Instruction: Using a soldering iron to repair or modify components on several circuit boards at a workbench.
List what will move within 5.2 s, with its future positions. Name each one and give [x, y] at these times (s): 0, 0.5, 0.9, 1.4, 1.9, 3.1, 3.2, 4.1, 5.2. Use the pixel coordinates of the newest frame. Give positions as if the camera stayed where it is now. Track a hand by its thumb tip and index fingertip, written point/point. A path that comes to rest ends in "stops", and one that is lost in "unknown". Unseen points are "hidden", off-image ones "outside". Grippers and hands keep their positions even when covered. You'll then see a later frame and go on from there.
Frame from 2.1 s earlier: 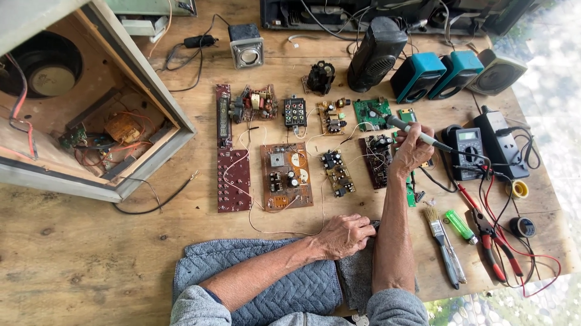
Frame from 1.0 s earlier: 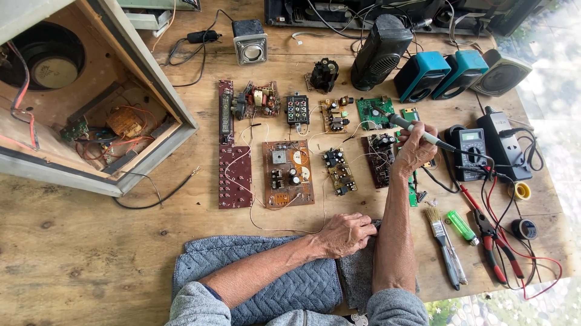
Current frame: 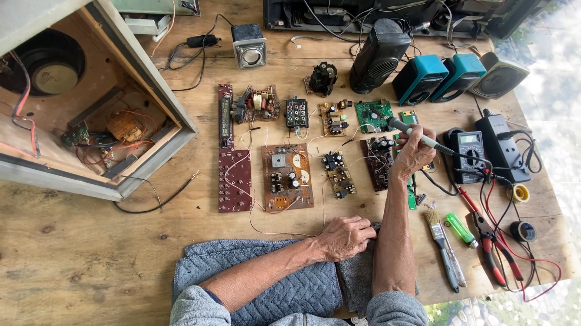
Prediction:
grey soldering iron: [415, 133] [414, 132] [414, 133] [414, 133] [415, 133] [402, 129] stops
right hand: [418, 125]/[412, 125] [418, 125]/[411, 125] [418, 125]/[412, 125] [418, 124]/[411, 124] [418, 124]/[412, 125] [408, 120]/[397, 124] stops

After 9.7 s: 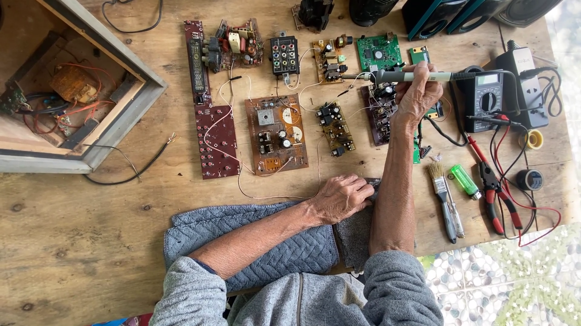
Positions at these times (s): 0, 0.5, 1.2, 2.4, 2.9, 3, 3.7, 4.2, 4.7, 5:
grey soldering iron: [412, 76] [411, 77] [415, 77] [440, 80] stops
right hand: [425, 64]/[407, 71] [424, 64]/[406, 70] [428, 63]/[409, 70] [457, 74]/[438, 77] stops

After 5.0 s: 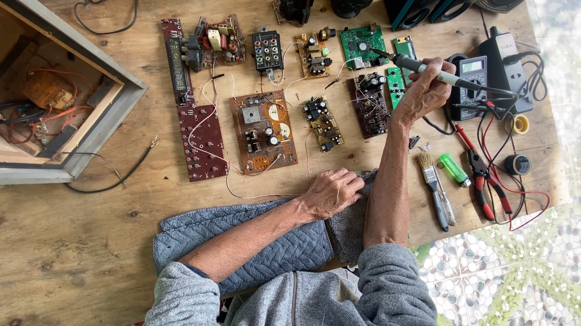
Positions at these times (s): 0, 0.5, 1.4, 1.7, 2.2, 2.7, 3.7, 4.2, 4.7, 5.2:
right hand: [441, 62]/[425, 68] [441, 62]/[426, 67] [441, 63]/[424, 67] [440, 62]/[424, 66] [440, 62]/[424, 66] [442, 62]/[425, 66] [436, 59]/[418, 63] [434, 58]/[416, 61] [433, 57]/[410, 62] [439, 58]/[420, 61]

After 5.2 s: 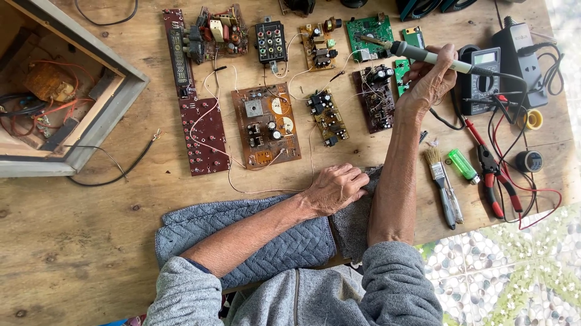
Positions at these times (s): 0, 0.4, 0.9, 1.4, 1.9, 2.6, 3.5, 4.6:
grey soldering iron: [435, 59] [433, 57] [424, 56] [413, 71] [407, 89] [422, 92] [412, 98] [408, 98]
right hand: [450, 50]/[429, 52] [453, 47]/[430, 49] [443, 41]/[419, 48] [431, 55]/[405, 67] [423, 76]/[398, 81] [442, 83]/[418, 85] [430, 86]/[405, 90] [421, 83]/[407, 92]

